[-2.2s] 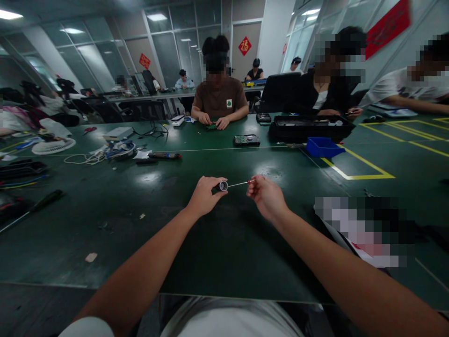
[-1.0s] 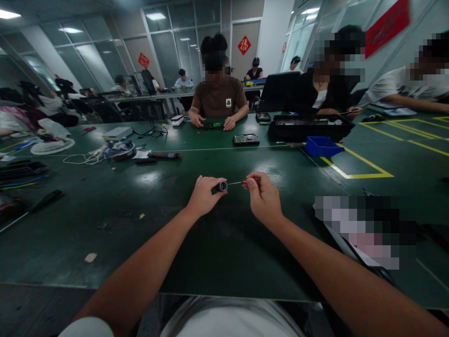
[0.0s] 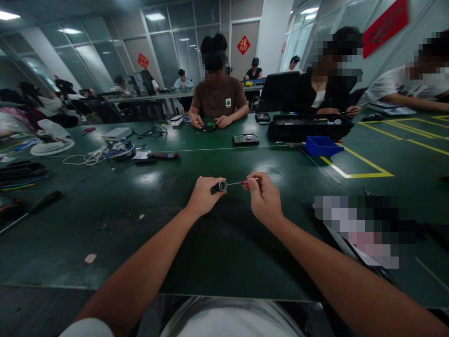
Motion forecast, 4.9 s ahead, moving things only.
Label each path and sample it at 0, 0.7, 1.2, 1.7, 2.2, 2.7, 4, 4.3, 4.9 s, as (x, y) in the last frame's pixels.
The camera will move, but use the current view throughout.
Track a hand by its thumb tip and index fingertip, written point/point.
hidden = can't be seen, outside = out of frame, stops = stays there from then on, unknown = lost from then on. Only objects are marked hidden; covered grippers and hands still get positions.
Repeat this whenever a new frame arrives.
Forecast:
right hand: (249, 179)/(246, 179) (245, 182)/(243, 181) (245, 181)/(243, 181) (246, 181)/(243, 181) (244, 181)/(241, 181) (248, 179)/(244, 180) (252, 171)/(247, 178) (254, 171)/(251, 176) (246, 177)/(246, 180)

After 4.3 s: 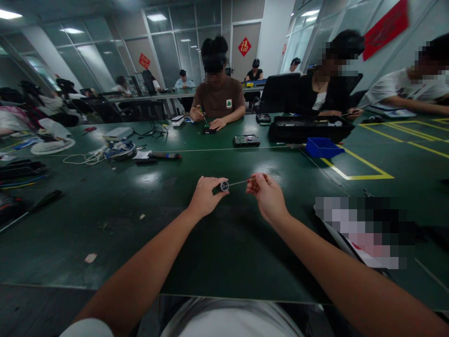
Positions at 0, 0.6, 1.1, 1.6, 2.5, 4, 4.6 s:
right hand: (256, 172)/(252, 177) (247, 178)/(247, 181) (252, 178)/(247, 177) (255, 172)/(253, 178) (252, 178)/(248, 180) (246, 182)/(242, 182) (247, 179)/(242, 177)

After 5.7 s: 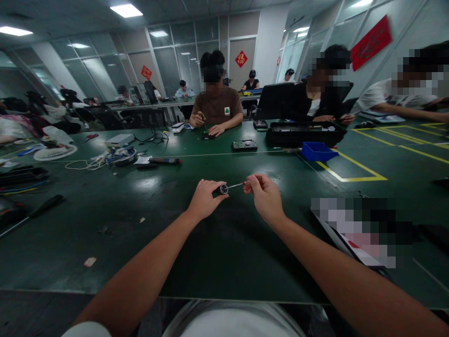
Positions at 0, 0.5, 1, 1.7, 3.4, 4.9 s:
small black cylinder with silver rim: (220, 190) (221, 190) (218, 190) (235, 198) (28, 222) hidden
small red-handled screwdriver: (244, 183) (244, 185) (247, 183) (255, 172) (245, 185) (244, 187)
left hand: (227, 195)/(227, 185) (227, 195)/(226, 184) (224, 196)/(224, 186) (241, 202)/(240, 197) (37, 207)/(32, 218) unknown
right hand: (249, 175)/(247, 181) (250, 177)/(247, 179) (255, 173)/(254, 179) (267, 170)/(263, 169) (250, 176)/(250, 181) (248, 178)/(248, 184)

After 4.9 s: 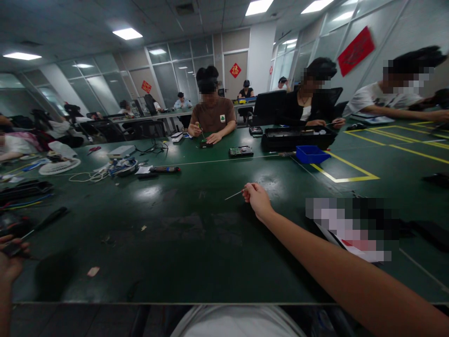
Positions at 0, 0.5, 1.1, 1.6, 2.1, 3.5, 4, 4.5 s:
small black cylinder with silver rim: hidden hidden (62, 218) (183, 189) (213, 196) (220, 201) stops

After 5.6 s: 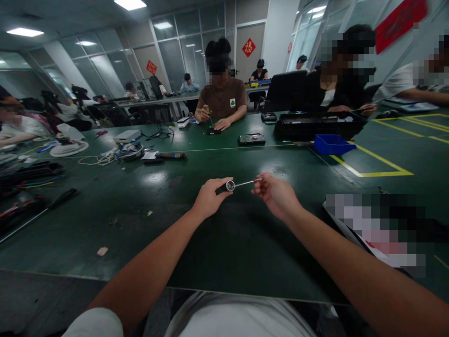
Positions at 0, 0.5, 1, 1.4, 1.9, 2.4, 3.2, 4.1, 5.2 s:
right hand: (262, 170)/(258, 178) (261, 172)/(257, 175) (255, 178)/(250, 178) (259, 174)/(255, 176) stops

